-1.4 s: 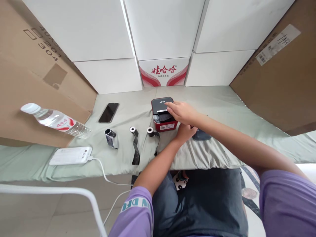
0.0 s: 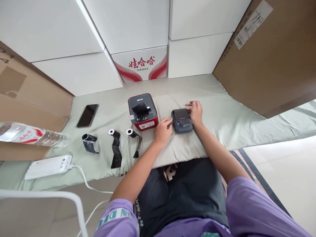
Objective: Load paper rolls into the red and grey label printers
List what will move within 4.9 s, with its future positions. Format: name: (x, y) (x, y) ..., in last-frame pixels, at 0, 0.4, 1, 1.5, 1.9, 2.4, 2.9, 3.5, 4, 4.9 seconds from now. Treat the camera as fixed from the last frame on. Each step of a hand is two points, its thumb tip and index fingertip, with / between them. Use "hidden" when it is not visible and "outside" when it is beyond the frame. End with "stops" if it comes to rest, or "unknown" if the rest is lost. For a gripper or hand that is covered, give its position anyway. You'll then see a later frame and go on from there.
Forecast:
paper roll with black tail: (130, 133) (130, 133) (130, 133) (130, 133) (130, 133) (130, 133) (130, 133) (130, 133) (128, 130) (177, 119)
white paper roll with grey tail: hidden hidden (180, 115) (182, 115) (182, 115) (182, 113) (155, 109) hidden hidden (124, 132)
left hand: (169, 125)/(174, 120) (169, 124)/(174, 121) (170, 117)/(175, 105) (177, 114)/(179, 114) (177, 116)/(177, 112) (177, 116)/(178, 111) (153, 111)/(152, 102) (124, 131)/(121, 128) (128, 134)/(137, 128) (177, 125)/(178, 113)

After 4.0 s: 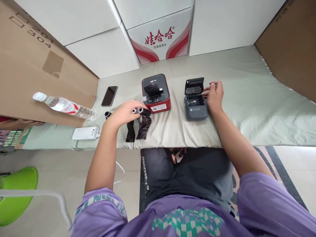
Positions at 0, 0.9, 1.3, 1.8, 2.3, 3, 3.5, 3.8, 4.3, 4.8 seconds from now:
paper roll with black tail: (141, 111) (190, 103) (199, 97) (198, 98) hidden hidden hidden hidden hidden hidden
left hand: (140, 115)/(149, 110) (189, 109)/(193, 96) (197, 98)/(200, 95) (195, 93)/(199, 92) (188, 102)/(191, 94) (188, 103)/(187, 93) (146, 105)/(148, 99) (141, 107)/(146, 99) (140, 99)/(148, 100) (153, 92)/(158, 90)
right hand: (213, 80)/(208, 84) (212, 79)/(208, 83) (213, 78)/(208, 84) (212, 77)/(205, 83) (201, 99)/(198, 92) (200, 101)/(197, 91) (205, 91)/(204, 86) (205, 91)/(205, 86) (205, 92)/(205, 87) (203, 92)/(203, 88)

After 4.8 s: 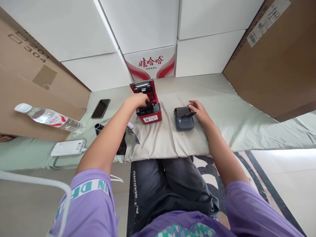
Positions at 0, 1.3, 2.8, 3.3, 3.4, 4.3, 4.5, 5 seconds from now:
loose black paper roll: (99, 129) (99, 126) (150, 105) (150, 105) (150, 105) hidden hidden hidden
white paper roll with dark tail: (147, 104) (109, 133) stops
left hand: (145, 105)/(149, 104) (102, 128)/(100, 125) (143, 96)/(148, 93) (146, 104)/(148, 105) (145, 103)/(149, 103) (145, 106)/(148, 105) (146, 107)/(149, 100) (144, 108)/(149, 107)

